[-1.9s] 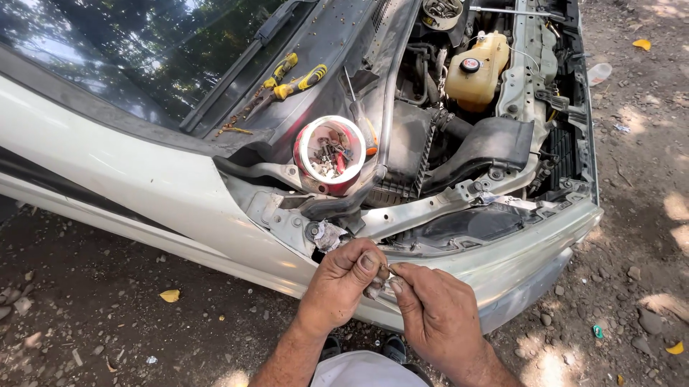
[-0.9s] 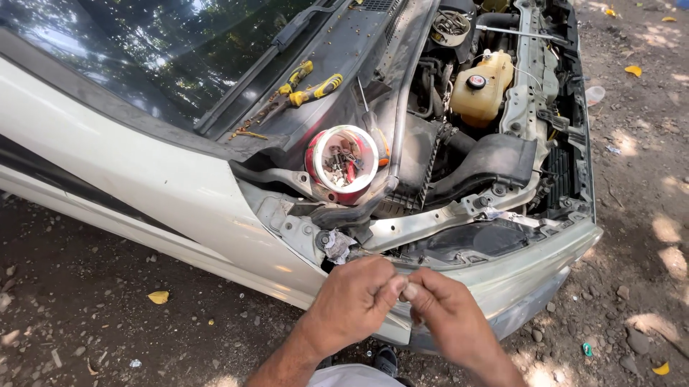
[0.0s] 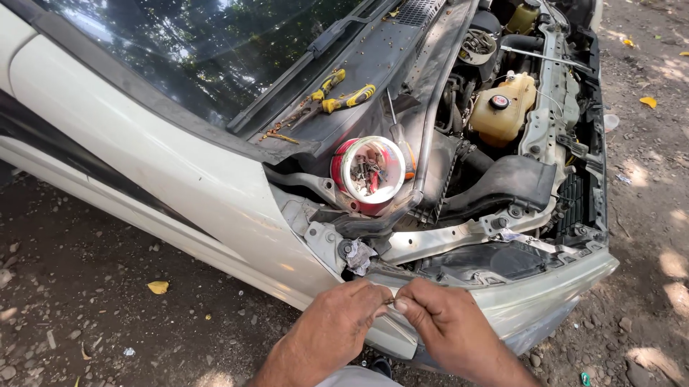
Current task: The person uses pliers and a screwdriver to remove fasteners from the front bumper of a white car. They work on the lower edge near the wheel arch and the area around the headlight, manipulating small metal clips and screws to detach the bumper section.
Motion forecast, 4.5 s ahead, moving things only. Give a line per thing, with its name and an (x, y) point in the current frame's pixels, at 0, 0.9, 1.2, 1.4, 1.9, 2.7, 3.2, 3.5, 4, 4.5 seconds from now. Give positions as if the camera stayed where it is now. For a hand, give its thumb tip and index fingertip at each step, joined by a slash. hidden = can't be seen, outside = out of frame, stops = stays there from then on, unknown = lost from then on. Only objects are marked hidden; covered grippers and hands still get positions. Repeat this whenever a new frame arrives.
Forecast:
black and orange screwdriver: (397, 132) (397, 132) (397, 132) (397, 132) (397, 132) (397, 132) (397, 132) (397, 132) (389, 125) (533, 322)
small metal screw: (391, 302) (395, 291) (390, 289) (392, 287) (392, 291) (399, 295) (353, 303) hidden hidden hidden
left hand: (386, 312)/(388, 300) (382, 298)/(393, 288) (382, 294)/(392, 281) (382, 294)/(393, 280) (389, 303)/(394, 296) (393, 303)/(395, 288) (340, 314)/(353, 296) (321, 321)/(334, 304) (323, 322)/(334, 312) (375, 358)/(390, 346)
right hand: (399, 302)/(407, 310) (417, 311)/(408, 288) (409, 311)/(400, 287) (408, 309)/(399, 283) (415, 307)/(402, 284) (409, 297)/(402, 311) (376, 187)/(377, 177) (402, 133)/(410, 127) (392, 128)/(409, 141) (533, 295)/(490, 288)

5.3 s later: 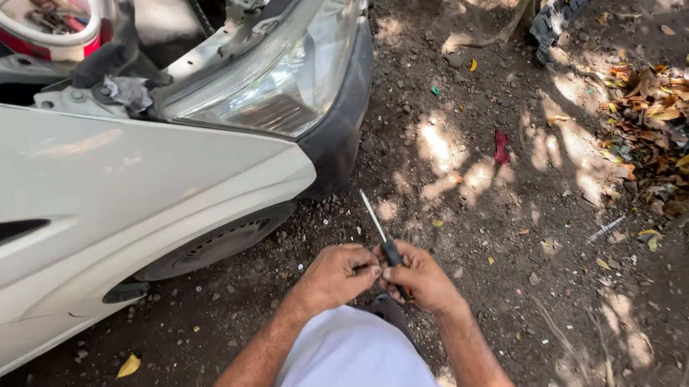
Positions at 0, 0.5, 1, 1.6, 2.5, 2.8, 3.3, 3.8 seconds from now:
black and orange screwdriver: (386, 244) (445, 275) (399, 302) (338, 302) (368, 244) (357, 229) (349, 225) (350, 225)
small metal screw: hidden hidden (352, 249) (315, 253) (326, 228) (317, 216) (313, 214) (318, 210)
left hand: (375, 272)/(375, 270) (405, 293)/(404, 284) (344, 239)/(351, 250) (314, 243)/(318, 254) (324, 224)/(330, 228) (315, 215)/(321, 218) (311, 211)/(316, 214) (316, 208)/(321, 210)
right hand: (384, 275)/(376, 258) (419, 287)/(416, 278) (384, 315)/(387, 290) (337, 317)/(345, 294) (353, 265)/(352, 257) (341, 249)/(341, 241) (336, 244)/(337, 237) (338, 243)/(337, 237)

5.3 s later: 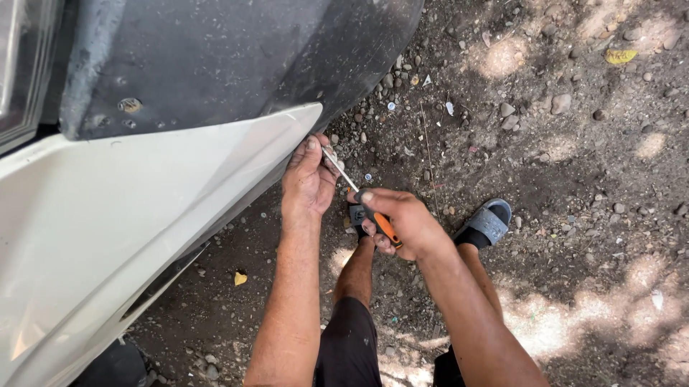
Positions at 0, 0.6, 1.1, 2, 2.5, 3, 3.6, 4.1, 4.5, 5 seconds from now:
black and orange screwdriver: (358, 193) (355, 191) (354, 193) (352, 198) (356, 197) (355, 169) (354, 172) (352, 173) (338, 154) (340, 154)
small metal screw: (321, 147) (314, 142) (315, 143) (313, 146) (309, 134) (316, 130) (315, 129) hidden hidden hidden
left hand: (313, 139)/(318, 140) (308, 139)/(319, 137) (308, 139)/(317, 138) (304, 143)/(316, 145) (311, 136)/(322, 137) (315, 143)/(322, 144) (312, 139)/(317, 138) (313, 137)/(319, 136) (330, 156)/(333, 153) (317, 145)/(330, 151)
right hand: (367, 196)/(354, 198) (358, 199)/(361, 192) (363, 194)/(352, 205) (355, 203)/(345, 199) (355, 210)/(353, 207) (354, 179)/(363, 160) (353, 182)/(360, 162) (351, 182)/(353, 172) (347, 181)/(342, 154) (353, 180)/(342, 154)

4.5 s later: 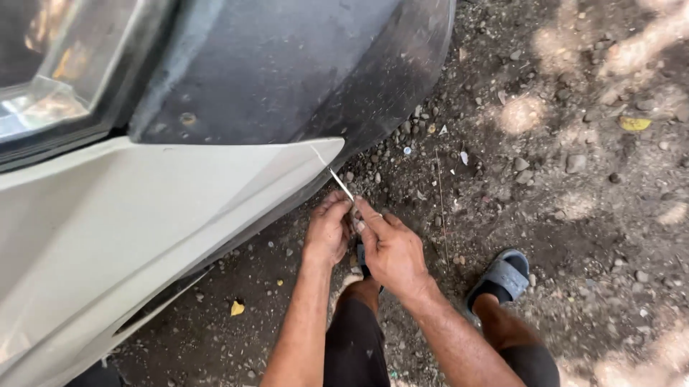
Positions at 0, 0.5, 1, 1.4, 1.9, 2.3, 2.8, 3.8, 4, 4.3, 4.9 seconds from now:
black and orange screwdriver: (355, 203) (357, 204) (363, 231) (376, 218) (373, 222) (362, 234) (362, 235) (355, 241) (358, 235) (364, 236) (354, 239)
left hand: (348, 201)/(351, 199) (337, 191)/(348, 197) (337, 196)/(344, 208) (336, 187)/(345, 200) (338, 195)/(346, 208) (340, 198)/(342, 214) (337, 200)/(342, 216) (340, 192)/(342, 206) (338, 193)/(342, 213) (338, 194)/(339, 215) (333, 195)/(337, 217)
right hand: (362, 230)/(359, 204) (367, 230)/(359, 204) (375, 228)/(356, 210) (373, 239)/(375, 210) (387, 229)/(382, 207) (385, 241)/(365, 238) (368, 251)/(362, 229) (367, 244)/(349, 237) (363, 247)/(347, 237) (370, 226)/(362, 208) (368, 242)/(349, 234)

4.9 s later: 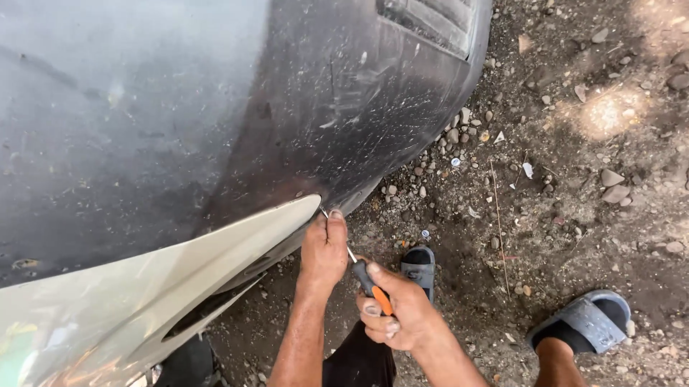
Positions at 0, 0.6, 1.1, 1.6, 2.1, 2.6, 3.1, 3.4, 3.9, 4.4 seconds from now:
black and orange screwdriver: (356, 262) (355, 260) (370, 248) (403, 267) (397, 268) (393, 267) (383, 256) stops
small metal screw: hidden hidden hidden (363, 219) (351, 219) (347, 217) (343, 201) (343, 198) stops
left hand: (335, 214)/(342, 235) (333, 210)/(340, 233) (338, 209)/(347, 227) (344, 211)/(355, 209) (343, 212)/(357, 217) (341, 209)/(353, 214) (339, 200)/(357, 200) (339, 196)/(356, 197) (340, 196)/(355, 197) (344, 197)/(353, 203)
right hand: (370, 269)/(354, 255) (362, 275)/(343, 264) (378, 257)/(382, 233) (409, 288)/(414, 262) (402, 288)/(405, 262) (396, 286)/(406, 255) (387, 271)/(386, 251) (384, 272)/(387, 249) (385, 270)/(387, 250) (394, 269)/(387, 251)

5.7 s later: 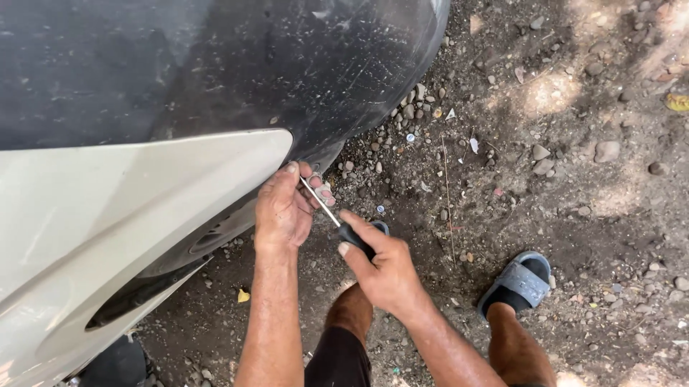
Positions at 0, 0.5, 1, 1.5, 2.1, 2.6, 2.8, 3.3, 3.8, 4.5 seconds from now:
left hand: (292, 166)/(305, 174) (290, 168)/(300, 175) (288, 166)/(299, 173) (294, 173)/(316, 173) (301, 176)/(314, 176) (299, 179)/(310, 180) (298, 176)/(314, 182) (298, 171)/(311, 178) stops
right hand: (341, 248)/(339, 220) (345, 245)/(330, 221) (339, 241)/(334, 251) (354, 227)/(335, 244) (342, 246)/(335, 220) (347, 243)/(337, 219) (345, 244)/(334, 220) (348, 239)/(338, 220) (344, 240)/(331, 214) (337, 236)/(326, 209)

